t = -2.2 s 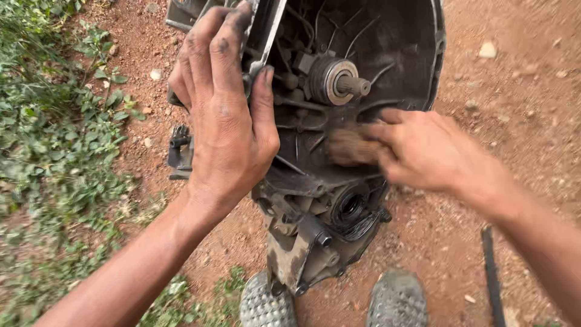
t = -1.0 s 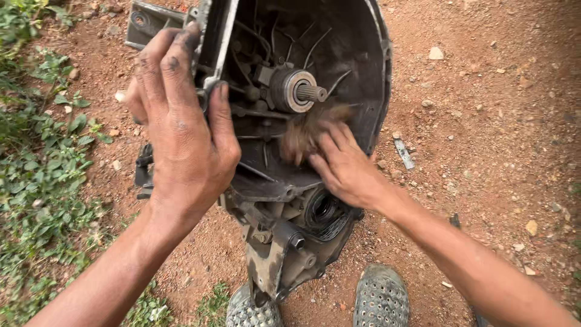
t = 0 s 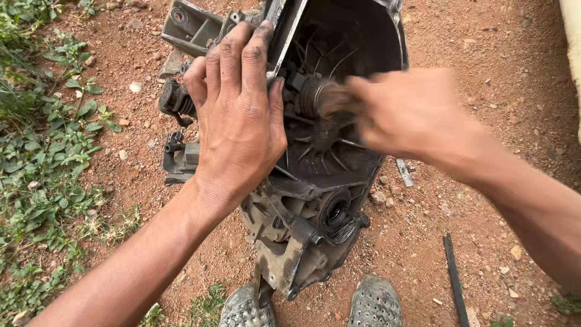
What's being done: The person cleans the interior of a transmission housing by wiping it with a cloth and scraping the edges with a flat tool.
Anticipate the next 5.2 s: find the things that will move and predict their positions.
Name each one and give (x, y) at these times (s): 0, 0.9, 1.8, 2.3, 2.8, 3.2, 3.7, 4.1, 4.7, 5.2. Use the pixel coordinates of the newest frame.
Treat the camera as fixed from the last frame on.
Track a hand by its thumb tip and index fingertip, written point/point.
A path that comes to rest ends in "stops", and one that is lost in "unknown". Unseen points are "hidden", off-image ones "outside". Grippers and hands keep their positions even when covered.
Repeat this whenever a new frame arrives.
dirty brown cloth: (336, 104) (305, 21) (322, 30) (307, 73) (293, 112) (298, 87) (301, 93) (303, 111) (334, 79) (337, 133)
metal transmission housing: (304, 141) (321, 131) (354, 122) (342, 131) (348, 130) (346, 126) (349, 130) (350, 125) (350, 123) (331, 129)
left hand: (272, 84)/(257, 29) (270, 87)/(253, 25) (261, 79)/(260, 31) (256, 80)/(255, 30) (262, 77)/(264, 29) (263, 77)/(266, 28) (264, 79)/(266, 33) (264, 75)/(272, 26) (269, 76)/(274, 26) (273, 76)/(277, 27)
right hand: (380, 111)/(376, 89) (334, 72)/(308, 65) (304, 99)/(301, 70) (317, 109)/(316, 93) (312, 114)/(300, 94) (306, 114)/(309, 96) (301, 131)/(296, 102) (311, 145)/(295, 120) (321, 145)/(303, 129) (344, 150)/(342, 142)

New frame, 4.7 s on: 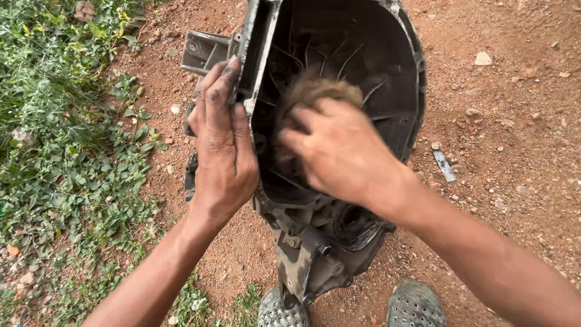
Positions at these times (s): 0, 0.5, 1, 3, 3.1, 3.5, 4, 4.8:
dirty brown cloth: (313, 98) (327, 149) (360, 148) hidden (343, 200) (482, 228) stops
flat metal scraper blade: (444, 165) (444, 165) (444, 165) (444, 165) (444, 165) (331, 144) (364, 160) (282, 170)
metal transmission housing: (325, 145) (306, 153) (302, 155) hidden (97, 255) (195, 166) (266, 134) (285, 143)
right hand: (309, 163)/(292, 149) (334, 165)/(335, 156) (392, 160)/(371, 146) (298, 213)/(300, 201) (319, 202)/(323, 193) (349, 147)/(360, 137) (375, 177)/(379, 159) (308, 175)/(306, 158)

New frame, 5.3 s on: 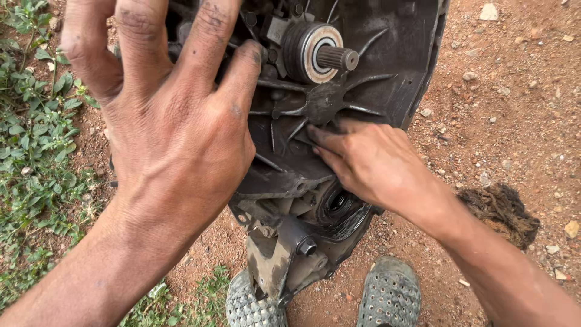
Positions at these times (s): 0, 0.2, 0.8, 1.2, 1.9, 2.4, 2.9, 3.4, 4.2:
flat metal scraper blade: hidden hidden hidden hidden (303, 138) (294, 122) hidden hidden hidden
metal transmission housing: (313, 109) (313, 110) (314, 107) (317, 106) (310, 111) (303, 110) (295, 121) (268, 138) (278, 127)
left hand: (214, 101)/(226, 67) (210, 98)/(221, 70) (197, 98)/(215, 70) (197, 97)/(214, 72) (195, 103)/(215, 74) (196, 105)/(216, 78) (197, 85)/(183, 8) (209, 86)/(182, 26) (203, 87)/(172, 15)
right hand: (324, 150)/(315, 128) (329, 154)/(322, 135) (329, 165)/(318, 147) (319, 161)/(309, 141) (315, 161)/(302, 141) (301, 154)/(288, 135) (296, 151)/(282, 120) (296, 147)/(291, 140) (296, 149)/(290, 136)

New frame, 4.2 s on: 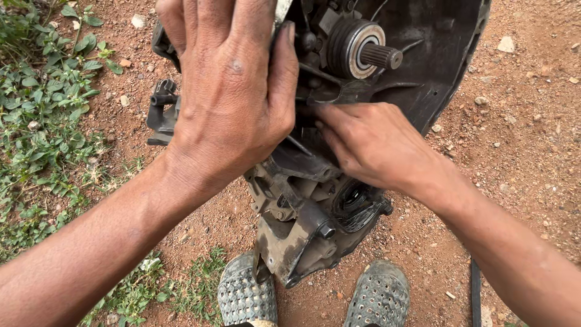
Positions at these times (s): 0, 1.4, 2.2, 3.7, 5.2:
metal transmission housing: (336, 102) (344, 90) (331, 96) (305, 109) (314, 108)
left hand: (270, 53)/outside (274, 51)/outside (269, 37)/outside (266, 25)/outside (265, 24)/outside
right hand: (328, 133)/(323, 120) (324, 128)/(309, 114) (318, 129)/(309, 119) (314, 117)/(311, 112) (301, 115)/(311, 107)

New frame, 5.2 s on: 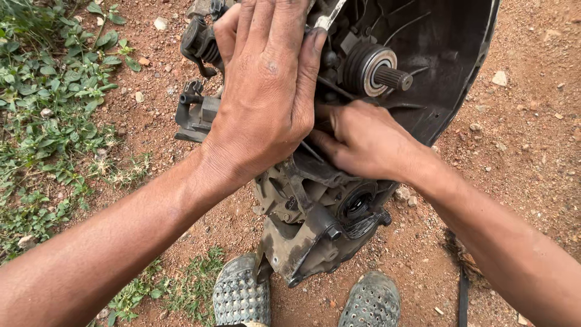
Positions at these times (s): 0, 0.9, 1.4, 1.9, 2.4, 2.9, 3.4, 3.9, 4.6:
metal transmission housing: (345, 116) (349, 112) (357, 116) (358, 115) (362, 117) (360, 120) (356, 118) (386, 108) (417, 97)
left hand: (311, 42)/outside (307, 43)/outside (312, 46)/outside (316, 49)/outside (320, 50)/outside (320, 50)/outside (313, 49)/outside (323, 36)/outside (325, 37)/outside
right hand: (319, 126)/(329, 120) (319, 125)/(352, 145) (317, 129)/(348, 145) (322, 130)/(350, 149) (317, 128)/(339, 141) (319, 131)/(331, 136) (322, 135)/(325, 130) (329, 164)/(331, 156) (331, 148)/(329, 149)

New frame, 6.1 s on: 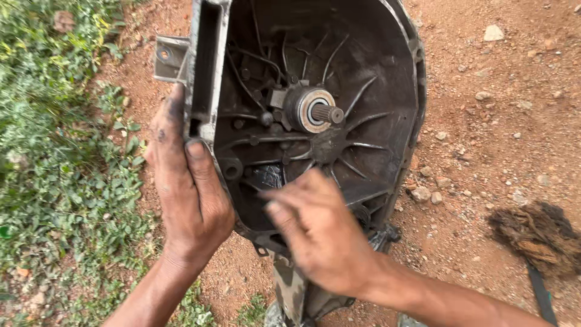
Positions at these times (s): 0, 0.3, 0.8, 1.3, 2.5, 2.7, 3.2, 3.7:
flat metal scraper blade: (267, 194) (265, 186) (261, 172) (274, 149) (279, 148) (282, 154) (277, 167) (281, 168)
metal transmission housing: (313, 150) (311, 149) (319, 144) (320, 137) (307, 146) (308, 146) (305, 142) (311, 142)
right hand: (261, 209)/(257, 187) (252, 192)/(253, 171) (263, 173)/(269, 198) (279, 151)/(273, 178) (276, 159)/(277, 148) (264, 161)/(271, 157) (249, 178)/(258, 172) (252, 177)/(264, 173)

